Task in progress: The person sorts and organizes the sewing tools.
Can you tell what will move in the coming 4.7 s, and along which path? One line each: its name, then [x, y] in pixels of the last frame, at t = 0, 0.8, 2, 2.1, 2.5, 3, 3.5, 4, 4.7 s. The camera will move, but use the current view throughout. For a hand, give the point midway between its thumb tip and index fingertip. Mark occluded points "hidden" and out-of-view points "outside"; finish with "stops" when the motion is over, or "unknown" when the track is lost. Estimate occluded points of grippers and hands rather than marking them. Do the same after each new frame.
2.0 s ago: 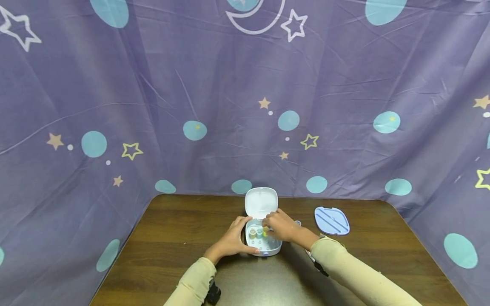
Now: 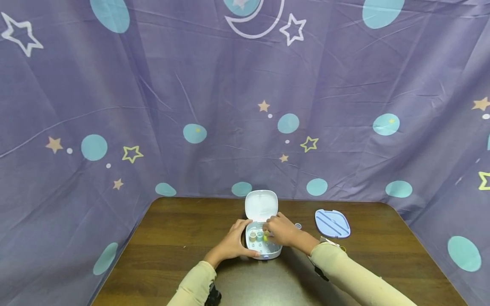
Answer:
right hand: [261, 235] [263, 227] [294, 235] stops

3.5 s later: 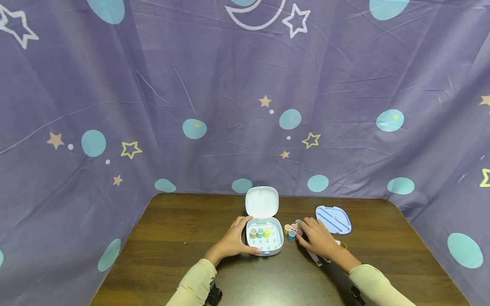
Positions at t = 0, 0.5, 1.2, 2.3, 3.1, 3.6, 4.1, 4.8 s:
red-orange thread spool: [299, 233] [300, 232] [300, 232] [300, 231] [300, 231] [287, 226] [282, 227] [278, 227]
right hand: [293, 234] [293, 234] [294, 234] [294, 233] [295, 228] [280, 227] [277, 228] [272, 227]

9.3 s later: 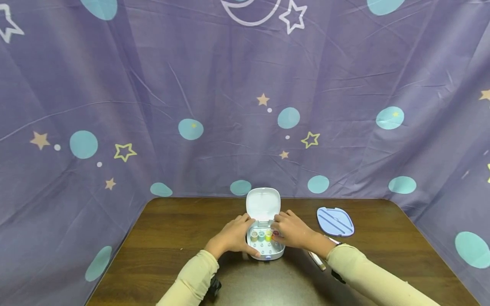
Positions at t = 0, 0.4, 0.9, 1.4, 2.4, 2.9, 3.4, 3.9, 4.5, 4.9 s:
right hand: [269, 235] [267, 229] [283, 224] [287, 232] [287, 237] stops

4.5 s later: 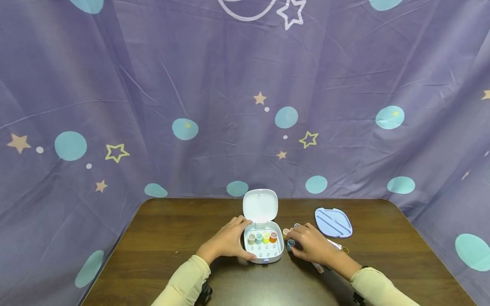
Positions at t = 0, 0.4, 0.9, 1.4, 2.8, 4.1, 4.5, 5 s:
blue thread spool: [291, 245] [291, 245] [291, 242] [291, 235] [261, 236] [251, 244] stops
right hand: [283, 244] [283, 243] [284, 241] [284, 235] [253, 236] [246, 245] stops

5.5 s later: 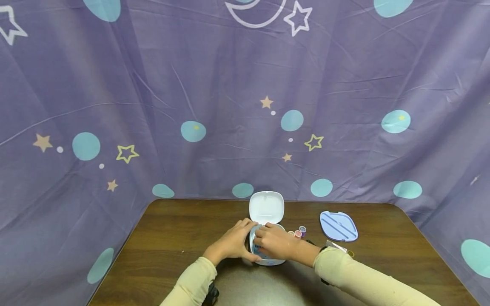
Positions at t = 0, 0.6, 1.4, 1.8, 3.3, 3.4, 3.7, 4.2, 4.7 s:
right hand: [251, 248] [250, 249] [278, 218] [295, 221] [296, 230] stops

